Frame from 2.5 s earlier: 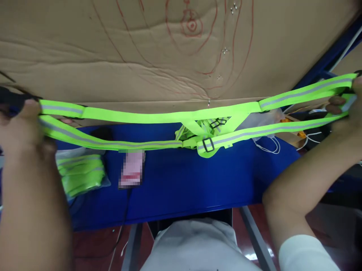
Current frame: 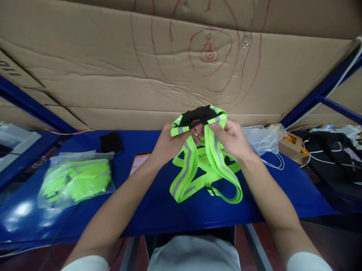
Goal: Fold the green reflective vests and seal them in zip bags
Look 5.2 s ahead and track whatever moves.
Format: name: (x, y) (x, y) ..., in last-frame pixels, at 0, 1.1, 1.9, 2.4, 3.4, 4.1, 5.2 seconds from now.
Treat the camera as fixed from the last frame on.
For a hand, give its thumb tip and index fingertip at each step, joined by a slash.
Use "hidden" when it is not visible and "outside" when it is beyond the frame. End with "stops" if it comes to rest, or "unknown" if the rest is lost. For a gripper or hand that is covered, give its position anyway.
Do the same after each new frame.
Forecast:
green reflective strap vest: (204, 154) (201, 165) (203, 158) (206, 158) (204, 160) (208, 148) (210, 151)
left hand: (199, 126)/(199, 125) (214, 158)/(215, 145) (211, 160)/(214, 152) (216, 161)/(223, 155) (216, 159)/(217, 163) (221, 168)/(222, 164) (218, 174)/(229, 165)
right hand: (207, 122)/(199, 130) (203, 126)/(206, 129) (203, 130)/(218, 142) (203, 128)/(206, 122) (200, 133)/(195, 125) (210, 125)/(207, 129) (198, 134)/(203, 115)

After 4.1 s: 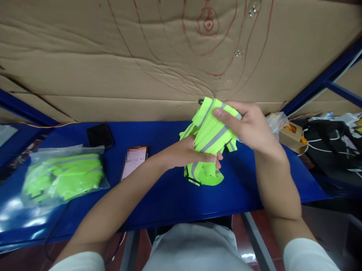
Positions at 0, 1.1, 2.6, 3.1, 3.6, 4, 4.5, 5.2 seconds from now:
green reflective strap vest: (208, 139) (210, 143) (200, 131) (247, 112) (248, 122) (235, 119) (208, 127) (206, 138)
left hand: (222, 161)/(223, 157) (220, 168)/(231, 157) (207, 157)/(214, 137) (205, 153)/(212, 139) (207, 137)/(206, 129) (202, 145)/(207, 125) (216, 159)/(217, 137) (215, 160)/(217, 162)
right hand: (211, 112)/(206, 118) (197, 124)/(201, 101) (190, 133)/(189, 102) (261, 83)/(259, 64) unknown

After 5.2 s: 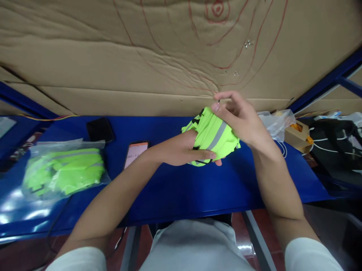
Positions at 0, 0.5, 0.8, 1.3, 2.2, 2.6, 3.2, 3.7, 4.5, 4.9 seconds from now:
green reflective strap vest: (211, 135) (201, 136) (205, 141) (213, 127) (197, 109) (198, 115) (189, 166) (196, 195) (199, 201) (196, 197)
clear zip bag: (271, 125) (271, 125) (271, 125) (271, 125) (271, 125) (271, 125) (271, 125) (264, 124) (202, 165) (200, 166)
left hand: (221, 159)/(222, 160) (217, 152)/(219, 143) (217, 147)/(222, 139) (218, 153)/(213, 164) (207, 118)/(212, 105) (206, 126)/(206, 106) (200, 170)/(193, 155) (204, 199)/(188, 183) (206, 210)/(198, 186) (208, 199)/(194, 187)
right hand: (210, 107)/(209, 109) (192, 138)/(192, 115) (196, 131)/(195, 112) (215, 103)/(207, 112) (205, 106)/(205, 109) (211, 104)/(205, 102) (200, 165)/(196, 146) (244, 128)/(247, 126) (215, 186)/(208, 186) (215, 197)/(206, 196)

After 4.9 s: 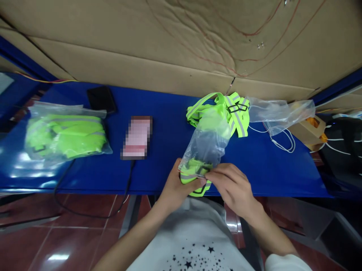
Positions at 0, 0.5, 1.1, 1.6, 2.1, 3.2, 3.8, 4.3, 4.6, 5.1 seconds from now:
green reflective strap vest: (196, 178) (192, 176) (204, 171) (197, 170) (194, 166) (192, 170) (194, 176) (190, 163) (196, 151) (194, 155)
clear zip bag: (206, 145) (198, 144) (197, 135) (184, 146) (179, 139) (191, 146) (198, 156) (180, 138) (187, 138) (190, 153)
left hand: (208, 181)/(194, 168) (197, 178)/(185, 160) (201, 182)/(198, 162) (201, 177)/(200, 158) (193, 167)/(195, 155) (183, 160)/(192, 158) (191, 164)/(195, 160) (191, 169)/(189, 154) (213, 178)/(210, 167) (191, 180)/(196, 164)
right hand: (216, 180)/(207, 177) (212, 185)/(210, 174) (209, 184)/(208, 166) (200, 183)/(204, 165) (202, 177)/(206, 154) (216, 178)/(214, 170) (215, 180)/(211, 182) (201, 179)/(203, 160) (204, 162)/(207, 160) (210, 168)/(204, 150)

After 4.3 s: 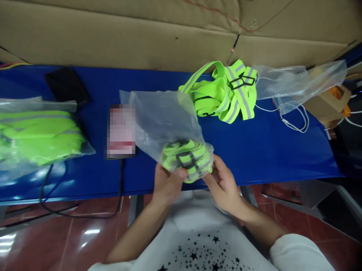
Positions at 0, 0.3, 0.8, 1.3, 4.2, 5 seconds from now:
green reflective strap vest: (187, 160) (192, 144) (190, 150) (188, 163) hidden (190, 140)
clear zip bag: (169, 132) (179, 129) (184, 149) (184, 161) hidden (192, 135)
left hand: (188, 169)/(185, 148) (215, 175)/(212, 160) (189, 179)/(193, 162) (200, 153)/(196, 140) unknown
right hand: (201, 176)/(202, 154) (203, 158)/(208, 154) (211, 162)/(203, 142) (200, 134)/(191, 124) unknown

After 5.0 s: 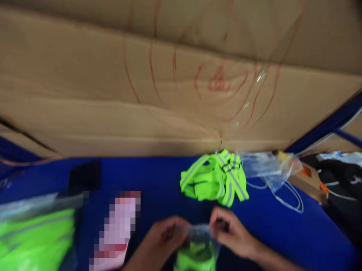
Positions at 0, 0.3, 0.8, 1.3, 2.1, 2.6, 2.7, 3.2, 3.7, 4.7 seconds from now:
green reflective strap vest: (196, 257) outside outside outside outside (96, 196) (75, 196) (76, 200) stops
clear zip bag: (197, 250) outside outside outside outside (96, 187) (74, 189) (74, 199) stops
green reflective strap vest: (201, 180) (201, 180) (201, 180) (201, 180) (201, 180) (201, 180) (201, 180) (201, 180) (204, 199) (207, 253)
left hand: (189, 227)/(193, 231) (188, 231)/(197, 234) (187, 232)/(193, 238) (192, 244)/(192, 253) (196, 259)/(201, 243) (98, 196)/(78, 182) (84, 188)/(54, 180) (154, 198)/(149, 172) (196, 216)/(192, 185) unknown
right hand: (206, 236)/(208, 237) (206, 234)/(212, 239) (209, 234)/(214, 239) (206, 246)/(208, 250) (211, 239)/(214, 247) (221, 228)/(214, 226) (219, 238)/(212, 236) (226, 204)/(221, 193) (214, 199)/(201, 194) (198, 203)/(204, 205)

